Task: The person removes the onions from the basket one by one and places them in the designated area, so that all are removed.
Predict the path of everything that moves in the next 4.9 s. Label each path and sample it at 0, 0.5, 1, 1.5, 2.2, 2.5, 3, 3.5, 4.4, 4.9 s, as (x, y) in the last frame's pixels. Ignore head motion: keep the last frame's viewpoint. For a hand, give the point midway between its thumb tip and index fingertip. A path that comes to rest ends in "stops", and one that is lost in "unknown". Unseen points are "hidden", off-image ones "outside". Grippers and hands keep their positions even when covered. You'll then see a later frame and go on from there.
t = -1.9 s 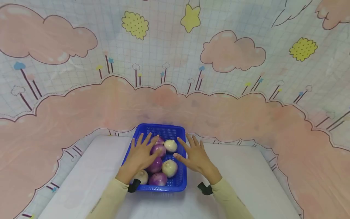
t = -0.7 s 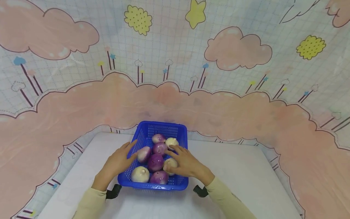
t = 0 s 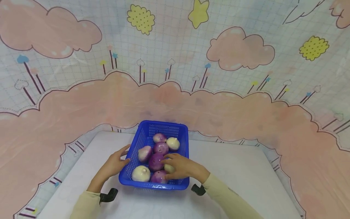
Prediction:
white onion with purple tinge: (171, 166) (171, 167) (170, 168) (169, 168) (169, 164) (171, 161) (177, 154) (186, 150) (196, 147) (200, 149)
right hand: (159, 170) (158, 173) (159, 176) (162, 172) (163, 167) (164, 163) (170, 156) (178, 151) (189, 148) (194, 149)

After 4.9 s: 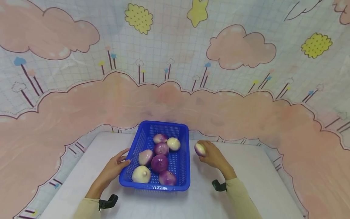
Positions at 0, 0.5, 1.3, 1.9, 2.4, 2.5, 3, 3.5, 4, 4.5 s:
right hand: (195, 150) (194, 150) (195, 149) (195, 151) (198, 148) (198, 147) (195, 145) (186, 147) (174, 155) (163, 165)

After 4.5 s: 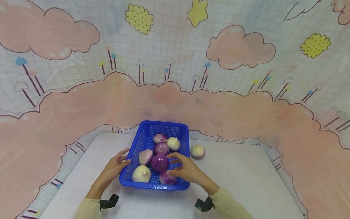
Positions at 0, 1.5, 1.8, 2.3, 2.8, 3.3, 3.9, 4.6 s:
purple and white onion: (167, 178) (164, 176) (163, 176) (166, 172) (171, 169) (177, 162) (189, 156) (207, 152)
right hand: (163, 164) (157, 177) (156, 177) (158, 171) (163, 166) (172, 159) (185, 154) (203, 150)

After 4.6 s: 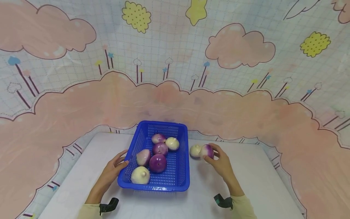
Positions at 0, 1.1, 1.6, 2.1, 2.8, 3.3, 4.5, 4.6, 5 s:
purple and white onion: (207, 153) (216, 153) (215, 153) stops
right hand: (202, 151) (212, 150) (211, 149) (209, 148) (214, 146) (212, 146) (183, 145) (179, 144) (164, 147)

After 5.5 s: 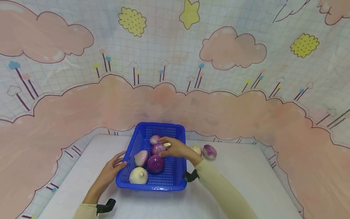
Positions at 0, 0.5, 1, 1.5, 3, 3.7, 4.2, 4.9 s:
dark purple onion: (156, 164) (156, 164) (156, 165) (156, 166) (158, 154) (167, 145) (177, 142) (195, 144)
right hand: (155, 148) (149, 155) (148, 159) (148, 165) (152, 154) (161, 144) (171, 141) (189, 141)

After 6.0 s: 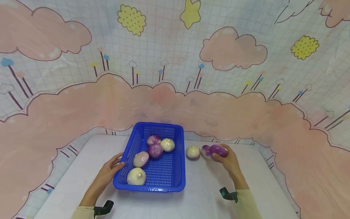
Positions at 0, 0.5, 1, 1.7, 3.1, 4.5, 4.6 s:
dark purple onion: (218, 152) (225, 154) (228, 155) (226, 155) stops
right hand: (213, 149) (220, 151) (224, 152) (222, 152) (227, 144) (183, 155) (180, 155)

